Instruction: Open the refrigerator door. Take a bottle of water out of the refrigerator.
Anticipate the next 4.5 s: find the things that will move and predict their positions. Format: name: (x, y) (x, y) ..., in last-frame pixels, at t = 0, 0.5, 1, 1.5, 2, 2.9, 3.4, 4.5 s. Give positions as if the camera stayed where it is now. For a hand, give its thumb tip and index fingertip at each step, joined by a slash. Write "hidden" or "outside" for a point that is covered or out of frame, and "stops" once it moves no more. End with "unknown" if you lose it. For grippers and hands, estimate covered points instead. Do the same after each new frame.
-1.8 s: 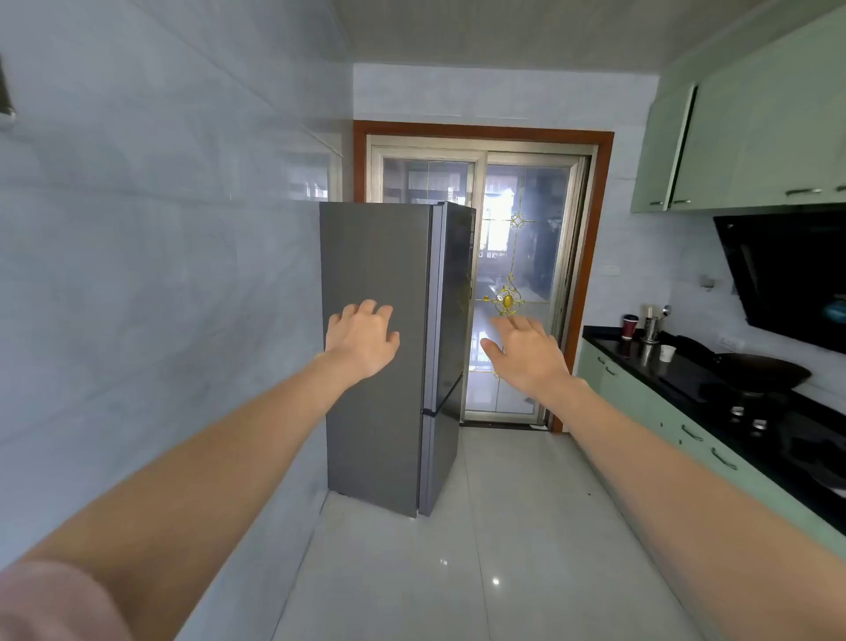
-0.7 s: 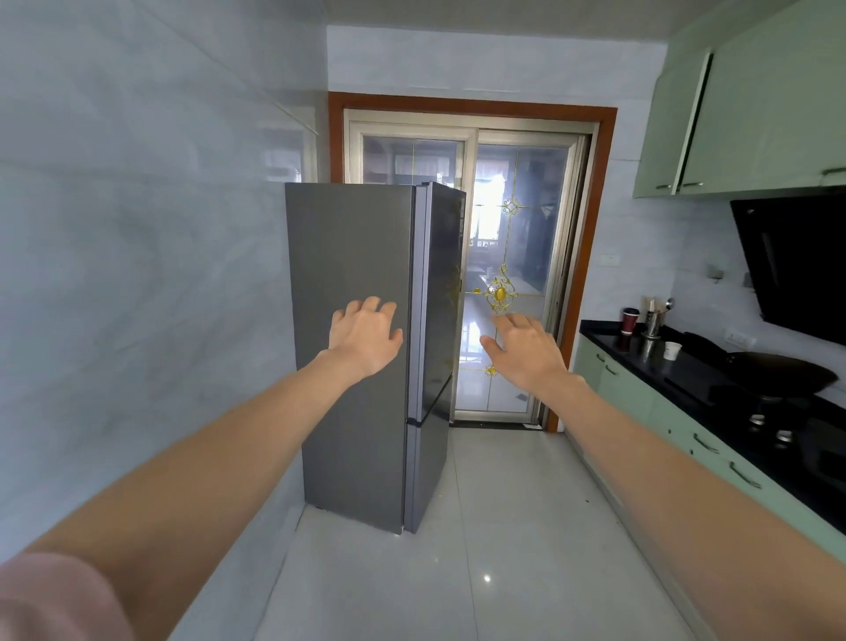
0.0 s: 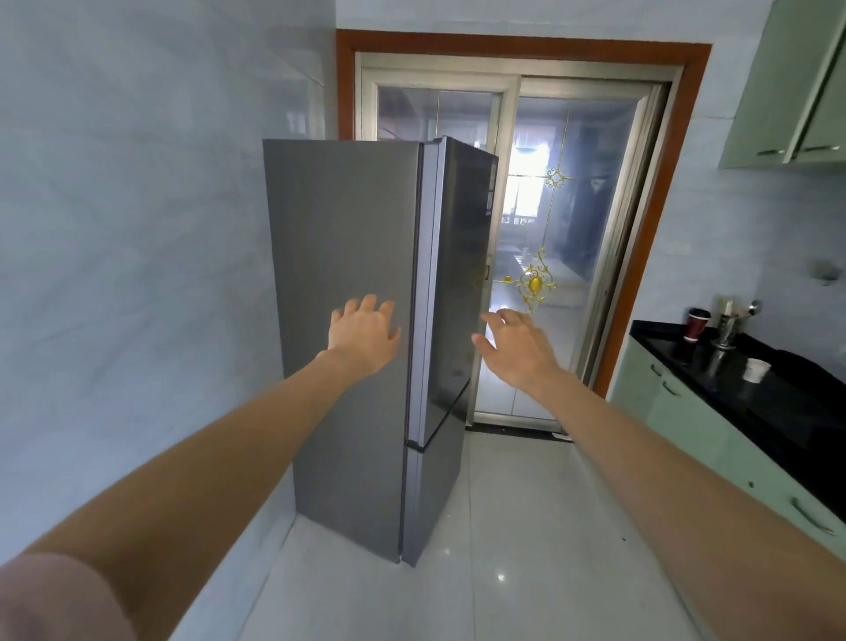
gray upper refrigerator door: (455, 284) (455, 284) (455, 284) (455, 284) (489, 274) (513, 279) (514, 290) (531, 285)
left hand: (396, 326)/(388, 298) (383, 292)/(379, 275) (394, 280)/(391, 260) (401, 285)/(402, 259) (408, 279)/(404, 258) (408, 279)/(404, 259) (407, 281)/(404, 259) (535, 306)/(534, 292)
right hand: (478, 332)/(485, 311) (436, 289)/(445, 277) (430, 274)/(436, 263) (422, 267)/(427, 247) (433, 269)/(430, 250) (461, 275)/(474, 254) (488, 287)/(512, 265) (569, 291)/(591, 265)

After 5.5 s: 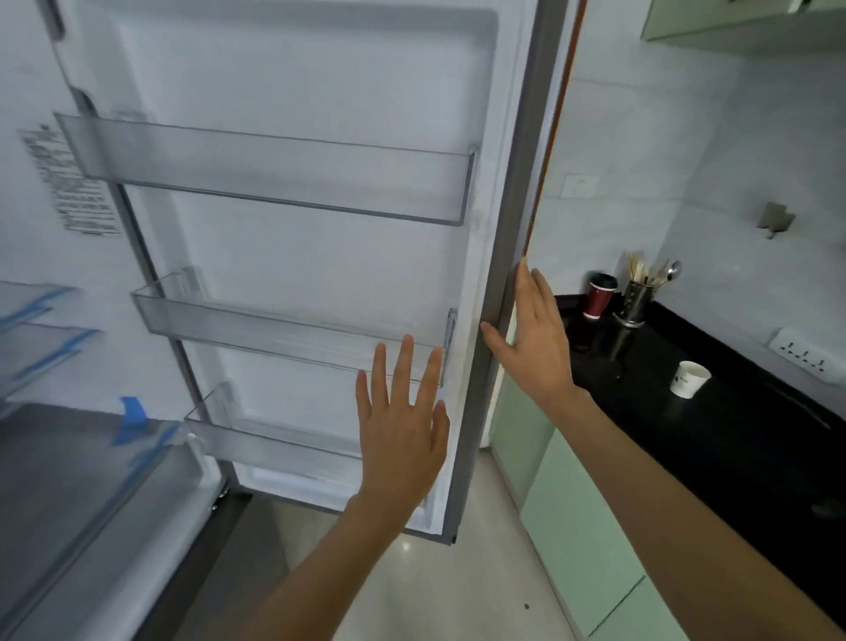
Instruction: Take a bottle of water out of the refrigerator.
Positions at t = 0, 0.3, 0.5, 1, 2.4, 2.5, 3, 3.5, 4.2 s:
gray upper refrigerator door: (324, 258) (311, 259) (303, 258) (287, 281) stops
left hand: (441, 396)/(433, 351) (470, 354)/(451, 326) (472, 343)/(453, 315) (336, 436)/(313, 407) outside outside outside outside outside
right hand: (484, 320)/(524, 262) (486, 296)/(519, 239) (487, 288)/(514, 232) (464, 390)/(459, 369) outside outside outside outside outside

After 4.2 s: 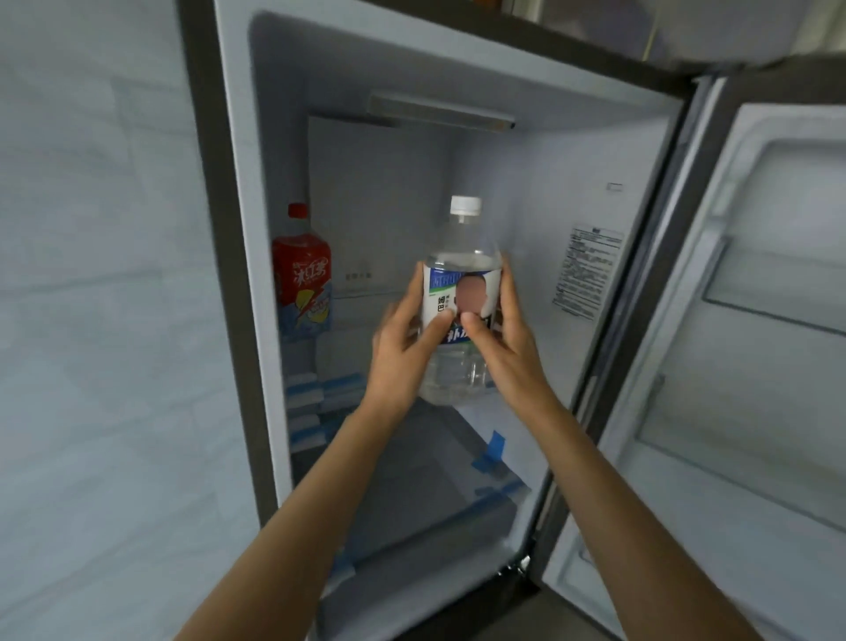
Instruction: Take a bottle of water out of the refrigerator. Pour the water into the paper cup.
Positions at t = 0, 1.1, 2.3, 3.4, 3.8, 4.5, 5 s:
clear plastic water bottle: (460, 307) hidden hidden outside hidden hidden hidden

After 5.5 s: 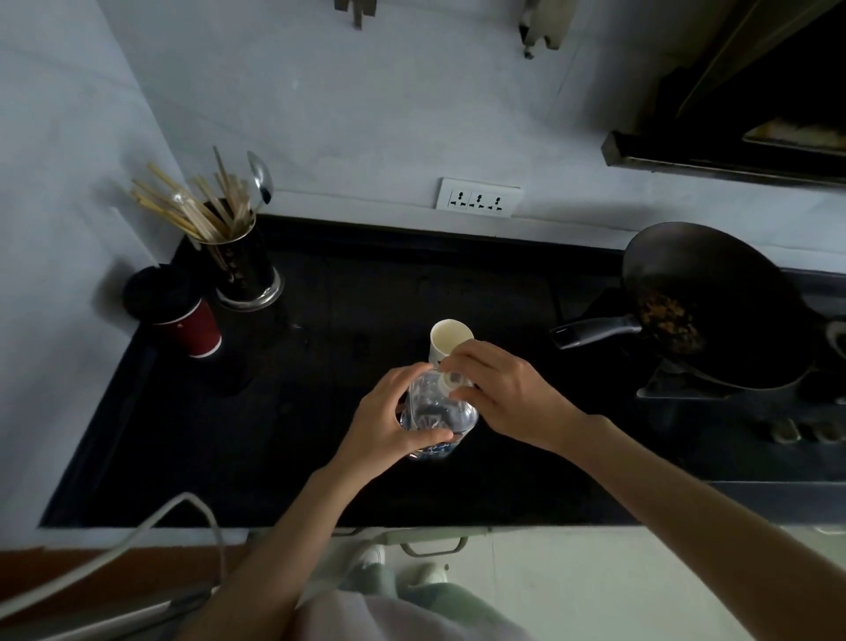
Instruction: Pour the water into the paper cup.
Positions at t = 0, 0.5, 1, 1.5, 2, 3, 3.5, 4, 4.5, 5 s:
white bottle cap: (453, 379) (456, 380) (461, 381) (461, 381) (460, 382) (460, 381) (476, 376) (546, 436) (525, 459) (531, 457)
right hand: (454, 387)/(445, 368) (433, 389)/(447, 374) (431, 398)/(452, 363) (446, 399)/(435, 373) (452, 397)/(442, 363) (427, 382)/(460, 361) (465, 380)/(451, 358) (538, 439)/(542, 427) (522, 472)/(534, 455) (492, 437)/(506, 398)

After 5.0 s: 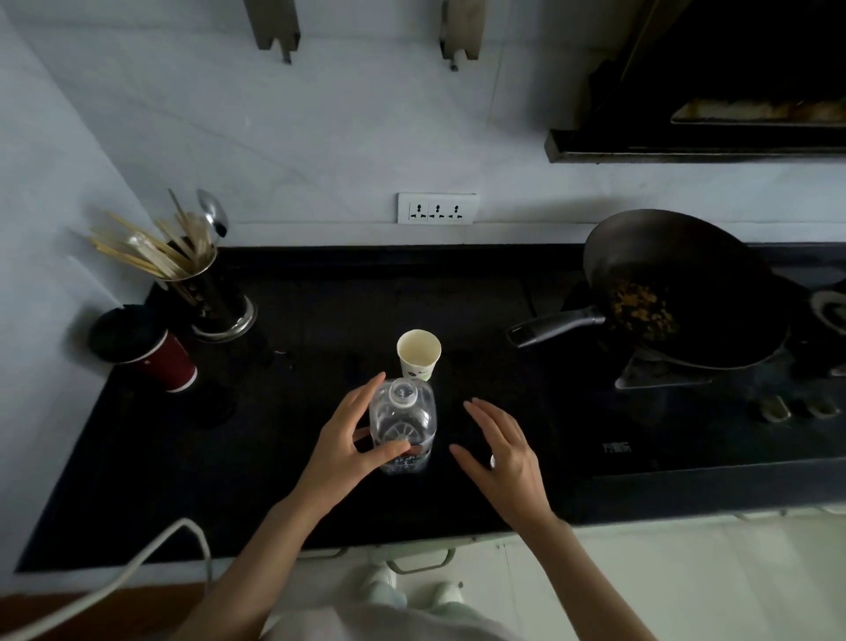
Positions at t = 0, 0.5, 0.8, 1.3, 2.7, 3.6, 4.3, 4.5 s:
clear plastic water bottle: (403, 424) (402, 422) (404, 414) (458, 377) (447, 417) (443, 427) (449, 432) (449, 434)
left hand: (409, 445)/(386, 374) (397, 444)/(369, 387) (396, 433)/(374, 376) (446, 376)/(427, 318) (426, 387)/(416, 355) (418, 396)/(413, 366) (423, 401)/(418, 373) (424, 403)/(419, 374)
right hand: (453, 442)/(467, 402) (401, 454)/(432, 378) (398, 441)/(434, 372) (458, 405)/(506, 330) (439, 391)/(464, 342) (434, 397)/(458, 353) (439, 402)/(462, 356) (439, 405)/(462, 359)

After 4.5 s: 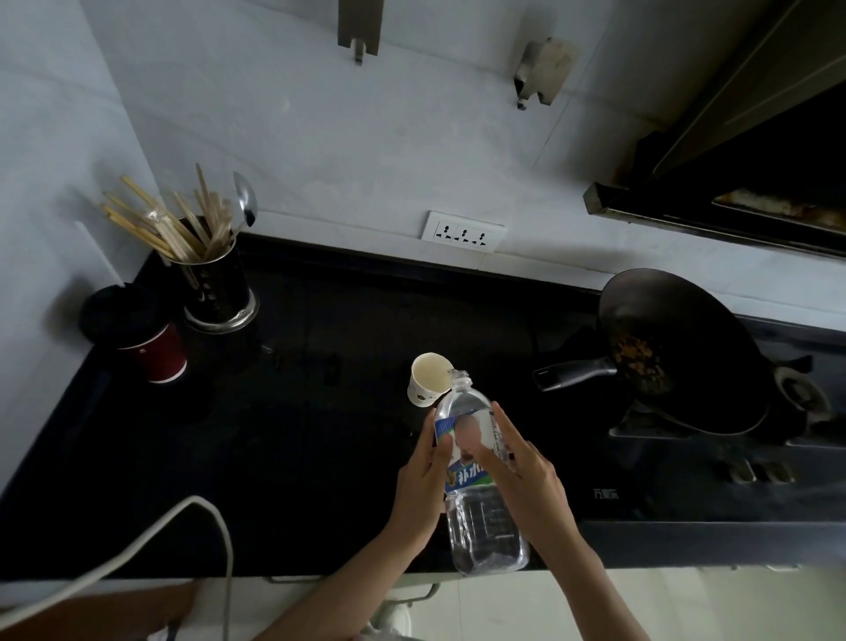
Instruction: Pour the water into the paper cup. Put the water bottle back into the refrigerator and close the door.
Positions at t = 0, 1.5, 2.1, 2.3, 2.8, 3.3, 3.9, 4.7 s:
clear plastic water bottle: (476, 474) (445, 459) (443, 469) (446, 465) (450, 465) stops
white bottle cap: (508, 501) (508, 501) (508, 501) (508, 501) (508, 501) (504, 498) (504, 499) (507, 446)
left hand: (451, 438)/(444, 405) (437, 453)/(423, 387) (439, 498)/(427, 422) (440, 491)/(431, 418) (458, 483)/(425, 413) (459, 482)/(422, 414) (456, 481)/(431, 417) (456, 483)/(431, 417)
right hand: (476, 446)/(494, 397) (449, 475)/(476, 407) (443, 500)/(465, 428) (444, 492)/(467, 420) (510, 503)/(529, 474) (489, 513)/(499, 490) (490, 503)/(497, 484) (488, 454)/(488, 426)

